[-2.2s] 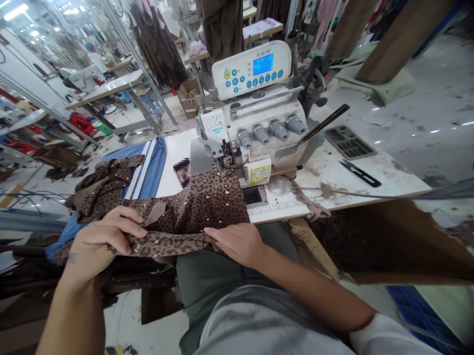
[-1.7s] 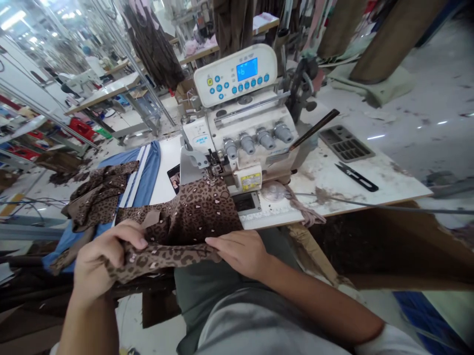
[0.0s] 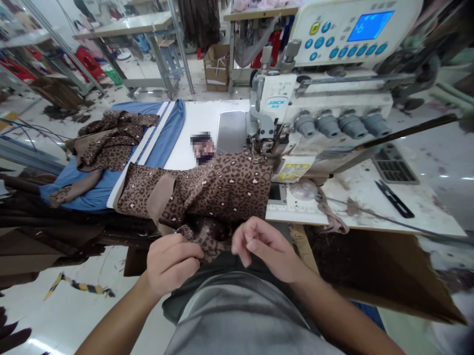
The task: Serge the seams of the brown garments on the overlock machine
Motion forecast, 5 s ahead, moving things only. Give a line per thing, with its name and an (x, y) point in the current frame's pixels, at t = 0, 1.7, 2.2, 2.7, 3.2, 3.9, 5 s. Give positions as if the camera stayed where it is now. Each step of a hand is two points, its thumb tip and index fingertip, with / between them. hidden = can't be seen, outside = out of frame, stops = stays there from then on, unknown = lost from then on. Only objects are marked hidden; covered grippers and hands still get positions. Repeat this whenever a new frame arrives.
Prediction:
brown garment with leopard-print side: (196, 199) (223, 194) (234, 191) (227, 178) (217, 159) (214, 157) (191, 161)
left hand: (197, 259)/(197, 267) (246, 164)/(244, 165) (246, 149)/(238, 151) (228, 112)/(223, 112) (253, 193)/(255, 184) (248, 187)/(264, 164) (181, 189)/(174, 186)
right hand: (245, 243)/(248, 248) (248, 232)/(253, 246) (257, 226)/(266, 242) (260, 184)/(261, 200) (257, 199)/(261, 213) (257, 193)/(261, 210) (251, 212)/(262, 234)

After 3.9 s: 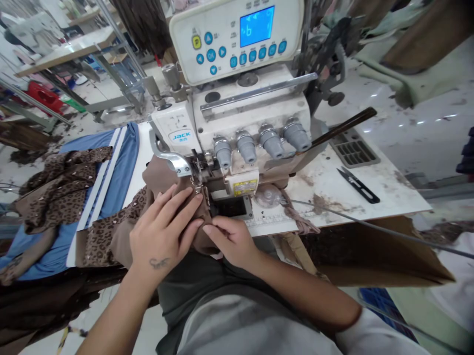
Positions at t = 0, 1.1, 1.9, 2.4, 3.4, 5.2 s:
brown garment with leopard-print side: (144, 205) (128, 210) (124, 217) (133, 191) (98, 208) (129, 240)
left hand: (197, 221)/(203, 197) (128, 241)/(130, 232) (92, 243)/(88, 234) unknown
right hand: (205, 229)/(216, 243) (193, 261)/(219, 273) (194, 242)/(214, 257) (196, 264)/(211, 272) (195, 229)/(212, 242) (192, 221)/(196, 221)

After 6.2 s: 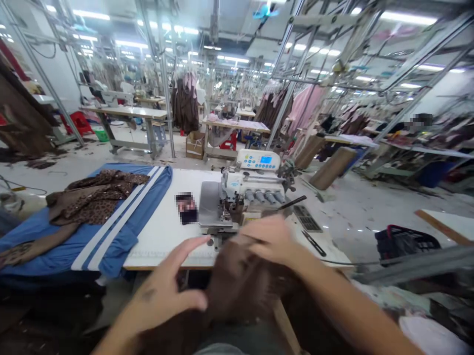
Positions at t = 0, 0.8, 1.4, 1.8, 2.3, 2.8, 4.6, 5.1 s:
brown garment with leopard-print side: (205, 268) (207, 261) (212, 264) (213, 259) (213, 247) (201, 255) (186, 262) (204, 221)
left hand: (199, 288)/(204, 252) (210, 217)/(210, 213) (218, 220)/(220, 220) (219, 214)/(214, 214) (205, 201)/(200, 203) (171, 284)/(161, 271) unknown

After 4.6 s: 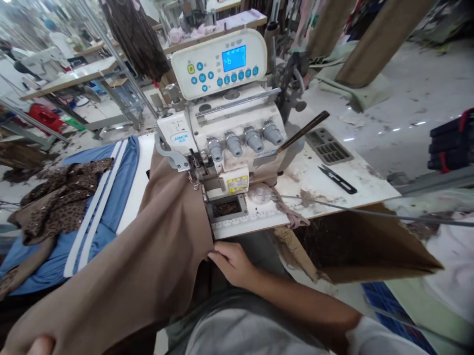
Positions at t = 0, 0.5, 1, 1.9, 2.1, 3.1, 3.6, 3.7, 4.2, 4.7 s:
brown garment with leopard-print side: (156, 256) (148, 211) (139, 214) (161, 188) (159, 207) (154, 207) (149, 213) (147, 209) (145, 180) (162, 189)
right hand: (209, 256)/(219, 268) (199, 204)/(209, 221) (194, 239)/(209, 252) (201, 236)/(215, 248) (197, 234)/(217, 247) (197, 226)/(219, 238) (194, 237)/(216, 250) (195, 237)/(218, 249) (199, 235)/(218, 248) (198, 213)/(213, 228)

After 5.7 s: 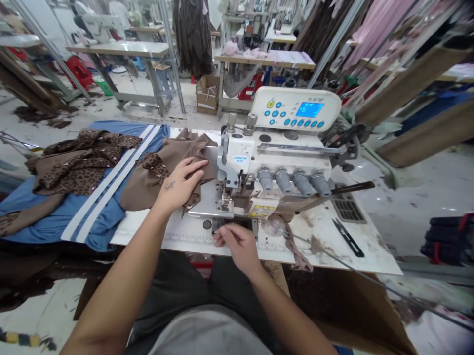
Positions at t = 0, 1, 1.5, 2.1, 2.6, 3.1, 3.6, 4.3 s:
brown garment with leopard-print side: (163, 170) (233, 265) (165, 291) (190, 250) (199, 253) (203, 246) (197, 232) (184, 238)
left hand: (202, 168)/(205, 160) (180, 232)/(182, 229) (179, 239)/(193, 239) (204, 209)/(211, 199) (215, 204)/(210, 203) (214, 196)/(208, 194) (177, 210)/(180, 197) (155, 271)/(152, 265)

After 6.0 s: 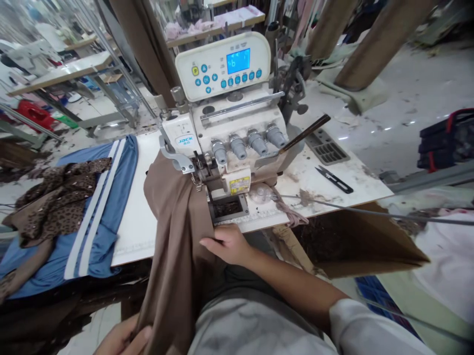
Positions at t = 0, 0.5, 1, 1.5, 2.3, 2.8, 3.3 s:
brown garment with leopard-print side: (176, 247) (149, 254) (124, 210) (104, 214) (112, 216) (118, 212) (112, 210)
right hand: (201, 241)/(221, 248) (200, 236)/(220, 242) (202, 248)/(211, 250) (194, 219)/(203, 232) (204, 213)/(218, 228) (201, 232)/(223, 243) (203, 221)/(215, 235)

